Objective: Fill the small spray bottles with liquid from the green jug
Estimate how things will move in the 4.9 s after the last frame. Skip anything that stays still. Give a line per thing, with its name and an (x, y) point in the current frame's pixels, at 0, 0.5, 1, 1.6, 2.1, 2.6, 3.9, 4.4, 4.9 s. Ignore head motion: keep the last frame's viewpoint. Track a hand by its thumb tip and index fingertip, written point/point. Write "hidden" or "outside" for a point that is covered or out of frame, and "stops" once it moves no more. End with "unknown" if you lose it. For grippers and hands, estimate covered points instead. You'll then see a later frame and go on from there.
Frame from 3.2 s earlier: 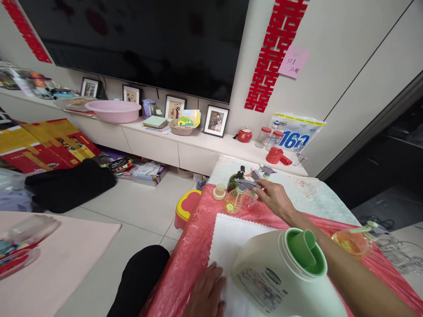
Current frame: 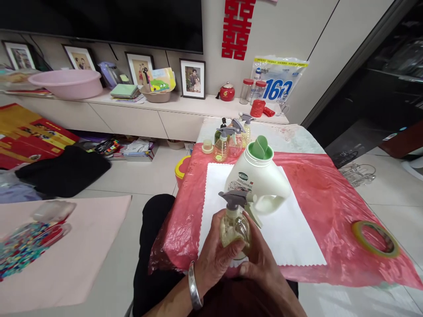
clear yellowish spray bottle: (235, 231) (240, 252) (239, 252) (238, 246) (261, 258) (329, 226) (308, 150) (309, 145) (312, 145)
grey trigger spray head with tube: (236, 200) (239, 212) (232, 211) (226, 203) (185, 184) (206, 200) stops
left hand: (243, 242)/(233, 211) (236, 224)/(238, 219) (231, 226)/(238, 221) (229, 219)/(230, 207) (190, 190)/(190, 182) (214, 207)/(213, 201) stops
right hand: (246, 261)/(242, 212) (248, 281)/(237, 223) (251, 281)/(236, 224) (244, 275)/(239, 222) (270, 283)/(260, 232) (334, 237)/(339, 201) (308, 165)/(309, 125) (312, 159)/(310, 121) (315, 159)/(313, 120)

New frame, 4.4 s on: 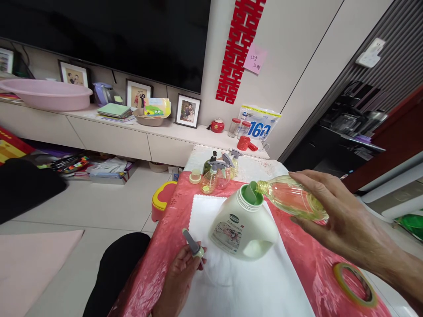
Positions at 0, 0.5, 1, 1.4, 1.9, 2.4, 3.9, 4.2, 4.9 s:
clear yellowish spray bottle: (293, 197) (296, 197) (298, 196) (298, 195) (295, 194) (291, 191) (284, 181) (286, 182) (280, 290)
right hand: (297, 210)/(293, 178) (299, 209)/(295, 176) (304, 206)/(297, 175) (304, 206)/(296, 176) (307, 204)/(294, 176) (310, 201)/(288, 175) (315, 187)/(274, 176) (311, 189)/(272, 178) (282, 308)/(281, 267)

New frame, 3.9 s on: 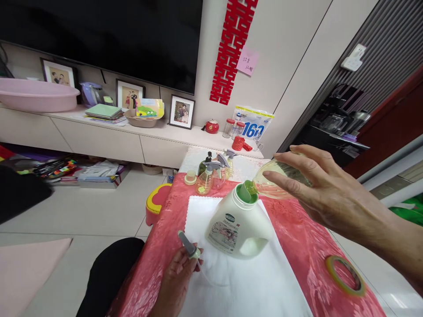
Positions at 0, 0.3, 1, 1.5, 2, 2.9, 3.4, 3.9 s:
clear yellowish spray bottle: (278, 179) (279, 179) (276, 286) (260, 299) (237, 306) (237, 310) (235, 312) outside
grey trigger spray head with tube: (189, 246) (189, 246) (183, 246) (177, 249) (200, 266) (205, 271) (209, 269) (206, 270)
left hand: (197, 256)/(196, 248) (197, 257)/(196, 249) (191, 257)/(189, 245) (185, 260)/(184, 246) (210, 284)/(206, 262) (215, 294)/(213, 271) (218, 294)/(218, 271) (215, 296)/(212, 273)
right hand: (306, 184)/(268, 175) (302, 186)/(266, 176) (278, 303)/(277, 263) outside/(261, 280) outside/(245, 278) outside/(246, 281) outside/(242, 279) outside/(233, 289)

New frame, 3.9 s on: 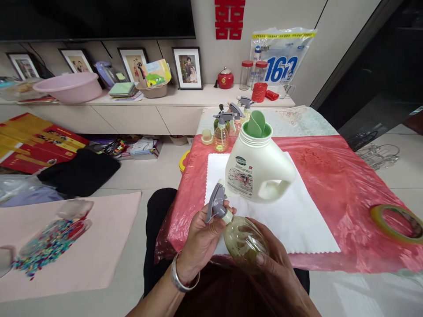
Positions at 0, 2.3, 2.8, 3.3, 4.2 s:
clear yellowish spray bottle: (245, 241) (194, 226) hidden hidden (239, 143)
grey trigger spray head with tube: (217, 203) (194, 212) hidden hidden (250, 123)
left hand: (225, 221)/(225, 207) (196, 232)/(210, 214) unknown

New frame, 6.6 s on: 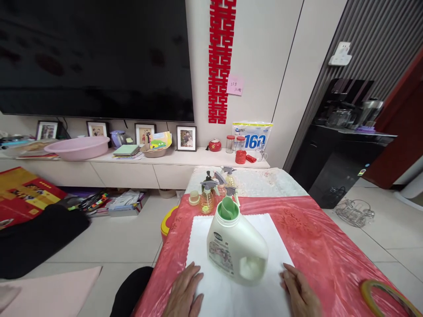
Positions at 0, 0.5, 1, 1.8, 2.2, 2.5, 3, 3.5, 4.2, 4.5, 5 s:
pale green detergent jug: (235, 243) (235, 243) (235, 243) (282, 229) (275, 226) stops
left hand: (197, 292)/(202, 276) (189, 303)/(204, 281) (187, 313)/(199, 292) (199, 310)/(203, 286) (198, 310)/(204, 287) (196, 313)/(204, 290) (208, 292)/(212, 289) (197, 284)/outside (202, 288)/outside (203, 286)/outside (207, 292)/outside
right hand: (286, 272)/(285, 267) (286, 280)/(284, 275) (267, 270)/(271, 250) (304, 228)/(305, 234) (293, 224)/(294, 227) (299, 249)/(307, 242) (254, 295)/(250, 288) (243, 308)/outside (238, 299)/outside (237, 298)/outside (236, 303)/outside

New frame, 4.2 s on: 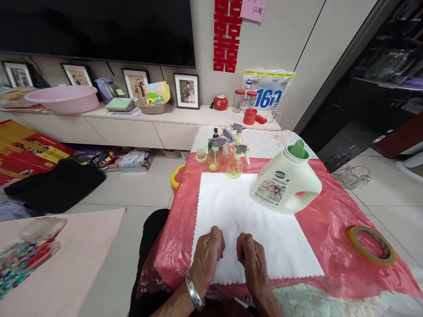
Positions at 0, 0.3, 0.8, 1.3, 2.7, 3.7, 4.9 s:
clear yellowish spray bottle: (234, 166) (234, 166) (234, 166) (234, 166) (234, 166) hidden (231, 222)
grey trigger spray head with tube: (241, 150) (241, 150) (241, 150) (241, 150) (241, 150) hidden (239, 211)
left hand: (215, 226)/(218, 256) (216, 225)/(218, 256) (220, 230)/(221, 258) (224, 230)/(223, 258) (218, 225)/(219, 219) (211, 226)/(217, 215) (243, 222)/(240, 217)
right hand: (246, 235)/(242, 261) (246, 234)/(241, 261) (244, 237)/(238, 262) (244, 238)/(238, 261) (241, 198)/(238, 201) unknown

